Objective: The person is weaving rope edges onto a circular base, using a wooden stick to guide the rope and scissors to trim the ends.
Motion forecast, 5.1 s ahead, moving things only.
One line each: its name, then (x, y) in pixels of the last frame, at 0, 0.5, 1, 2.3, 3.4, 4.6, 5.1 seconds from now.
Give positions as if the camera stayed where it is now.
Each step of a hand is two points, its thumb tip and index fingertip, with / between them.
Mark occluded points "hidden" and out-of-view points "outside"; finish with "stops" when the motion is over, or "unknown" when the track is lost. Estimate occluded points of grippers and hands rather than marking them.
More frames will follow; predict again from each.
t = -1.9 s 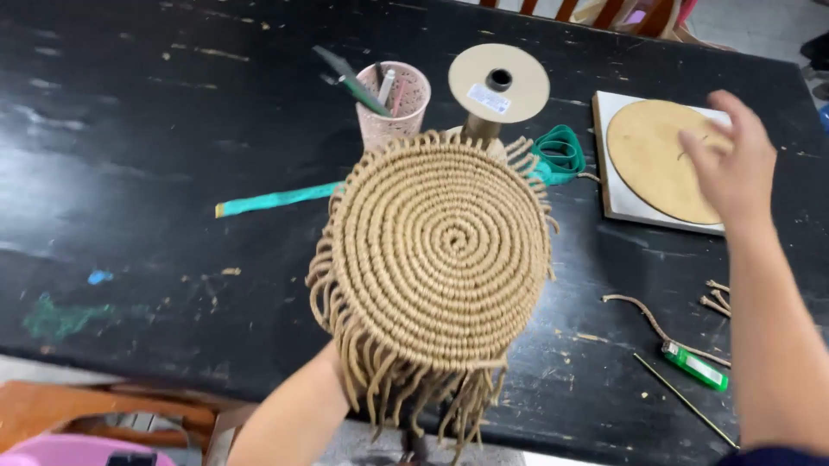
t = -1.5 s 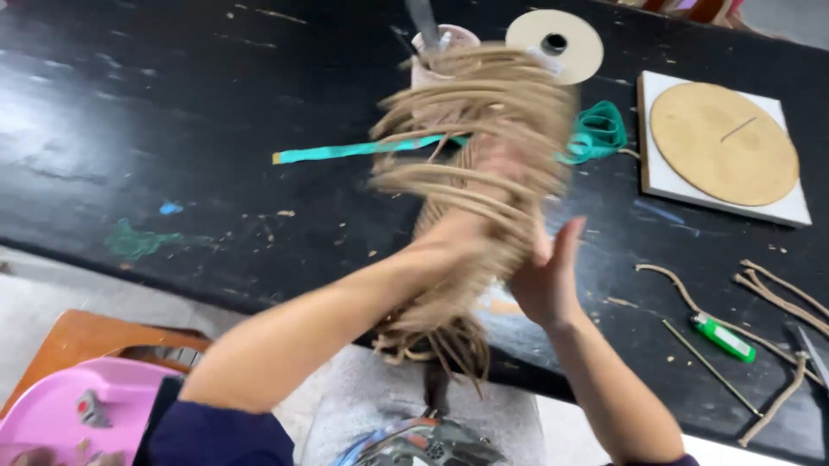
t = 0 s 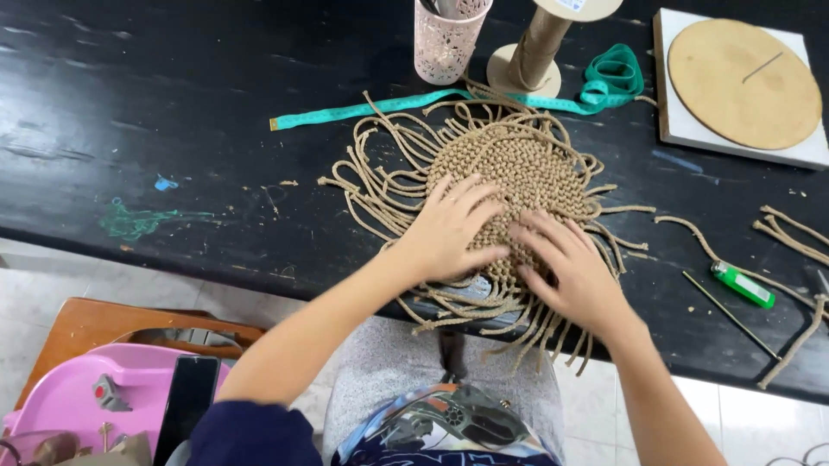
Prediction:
left hand: (505, 254)/(507, 210) (464, 278)/(456, 270) (453, 260)/(451, 257) (464, 291)/(472, 280) (473, 344)/(446, 322) (451, 368)/(462, 364) (452, 354)/(428, 335)
right hand: (512, 275)/(504, 235) (492, 292)/(498, 287) (487, 278)/(492, 272) (490, 303)/(481, 284) (522, 371)/(535, 362) (571, 351)/(576, 353) (549, 358)/(553, 356)

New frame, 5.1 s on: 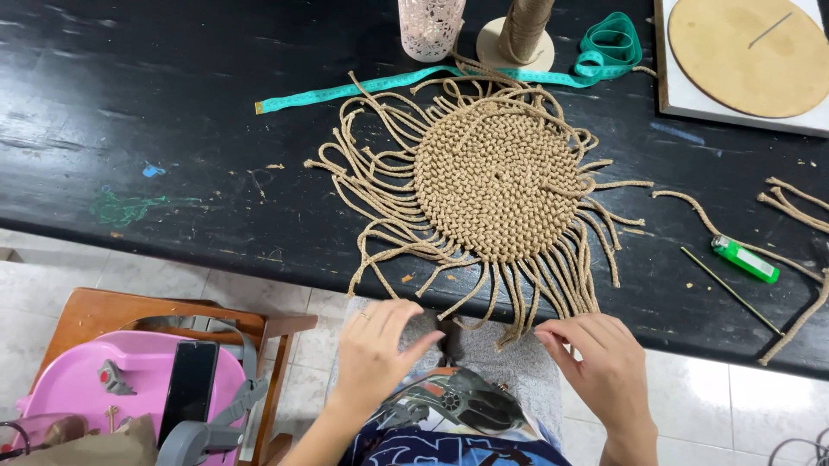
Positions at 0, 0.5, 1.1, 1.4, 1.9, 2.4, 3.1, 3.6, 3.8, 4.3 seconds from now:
round woven rope mat with fringe: (497, 180) (497, 180) (497, 180) (497, 180) (494, 177) (508, 177) (516, 176) (512, 196) stops
left hand: (441, 332)/(418, 313) (449, 312)/(444, 310) (444, 285)/(427, 272) (445, 278)/(435, 276) (494, 258)/(498, 244) (481, 217)/(509, 184) (529, 208)/(533, 189) (471, 282)/(491, 273) (475, 312)/(485, 286) (500, 272)/(498, 246)
right hand: (541, 335)/(545, 334) (523, 338)/(527, 334) (507, 293)/(510, 265) (505, 260)/(503, 235) (488, 259)/(488, 243) (550, 220)/(554, 216) (561, 197)/(560, 195) (510, 260)/(510, 253) (501, 266)/(504, 259) (504, 265)/(505, 257)

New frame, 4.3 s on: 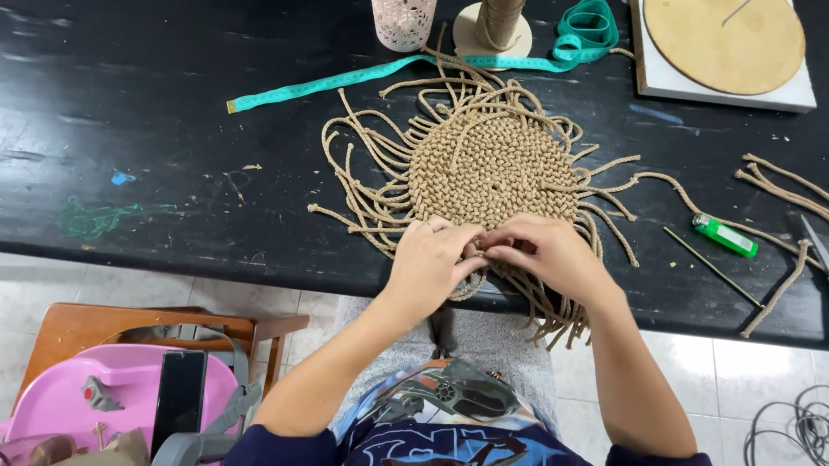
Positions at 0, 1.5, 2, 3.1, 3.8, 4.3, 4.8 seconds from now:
thin golden stick (crochet hook): (712, 267) (712, 267) (712, 267) (527, 204) (492, 214) (463, 206) (463, 210)
left hand: (486, 265)/(482, 238) (493, 272)/(486, 262) stops
right hand: (489, 257)/(490, 250) (500, 274)/(504, 276) (570, 286)/(572, 275) (518, 220)/(519, 206) (483, 217)/(485, 203) (463, 225)/(454, 206) (462, 228)/(443, 196)

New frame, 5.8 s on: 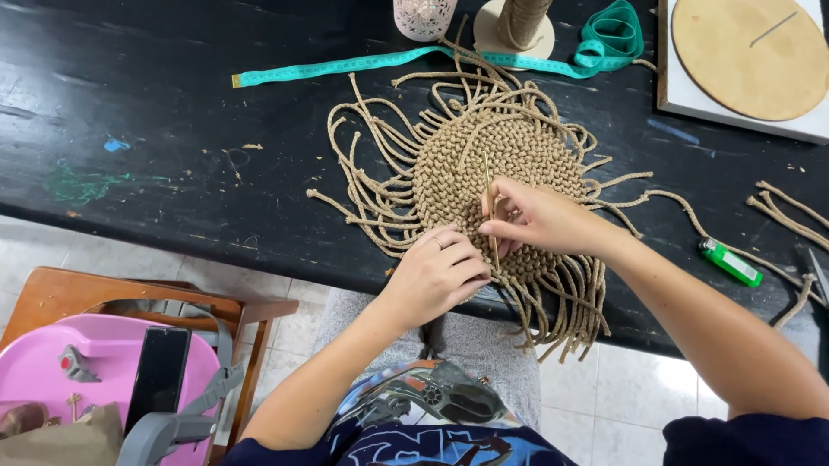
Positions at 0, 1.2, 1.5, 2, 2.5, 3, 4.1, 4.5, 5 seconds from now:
thin golden stick (crochet hook): (492, 215) (466, 215) (483, 226) (509, 204) (508, 209) (506, 213) (552, 225) (548, 225) (562, 238)
left hand: (489, 275)/(480, 270) (491, 275)/(493, 278) (492, 277)/(489, 280) (490, 280)/(491, 281) (487, 280)/(491, 281) (487, 276)/(487, 278) (499, 261)/(492, 261) (496, 273)/(494, 271) (497, 272)/(491, 270)
right hand: (483, 228)/(483, 214) (472, 238)/(466, 226) (481, 246)/(480, 233) (495, 224)/(498, 213) (485, 262)/(480, 256) (495, 227)/(497, 215) (522, 239)/(535, 227) (524, 237)/(535, 227) (533, 247)/(549, 237)

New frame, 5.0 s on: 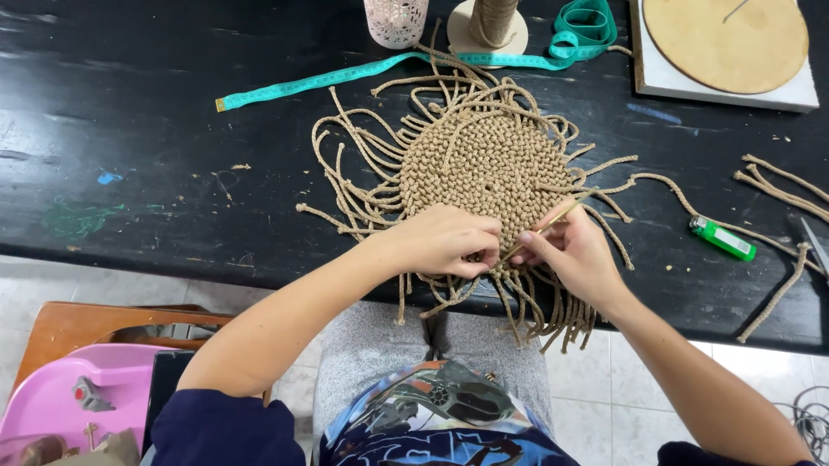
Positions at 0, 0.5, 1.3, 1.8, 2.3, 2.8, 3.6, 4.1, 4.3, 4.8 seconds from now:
thin golden stick (crochet hook): (544, 228) (563, 238) (604, 234) (508, 218) (509, 220) (511, 218) (507, 221) (503, 224) (511, 227) (511, 228)
left hand: (485, 266)/(479, 265) (486, 271)/(480, 266) (488, 268)/(484, 256) (492, 261)/(488, 252) (491, 270)/(491, 250) (497, 235)/(493, 229) (491, 263)/(488, 261) (479, 256)/(477, 246) (481, 261)/(479, 259) (492, 246)/(487, 241)
right hand: (519, 239)/(535, 228) (540, 240)/(556, 233) (572, 234)/(584, 237) (505, 231)/(503, 217) (501, 232)/(503, 216) (506, 235)/(505, 215) (499, 256)/(505, 247) (519, 230)/(508, 243) stops

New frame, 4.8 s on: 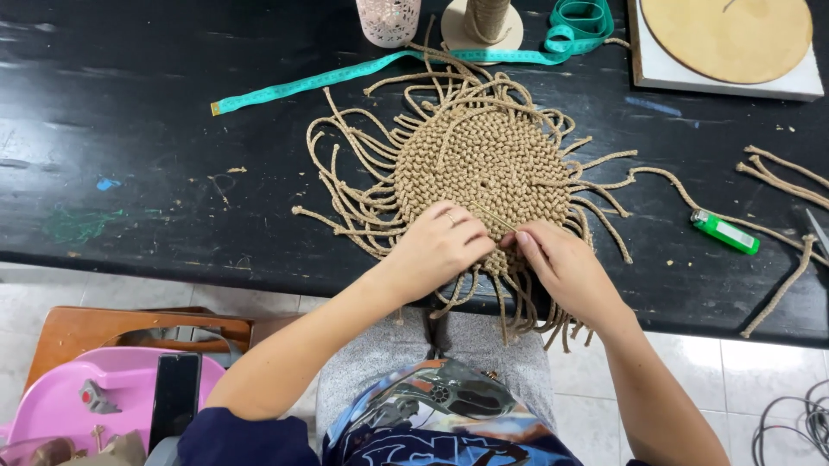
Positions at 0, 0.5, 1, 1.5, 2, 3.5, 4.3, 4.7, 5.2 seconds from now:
thin golden stick (crochet hook): (510, 228) (511, 228) (559, 176) (515, 187) (490, 178) (517, 216) (539, 215) (549, 234) (568, 276)
left hand: (492, 247)/(487, 242) (491, 265)/(484, 243) (484, 258)/(476, 247) (478, 258)/(470, 258) (479, 258)/(470, 258) (482, 258)/(474, 253) (487, 255)/(484, 254) stops
right hand: (520, 232)/(507, 238) (521, 232)/(507, 237) (545, 198)/(528, 197) (500, 207)/(502, 194) (481, 205)/(478, 195) (503, 228)/(508, 216) (516, 226)/(532, 209) (525, 241)/(548, 227) (523, 267)/(553, 270)

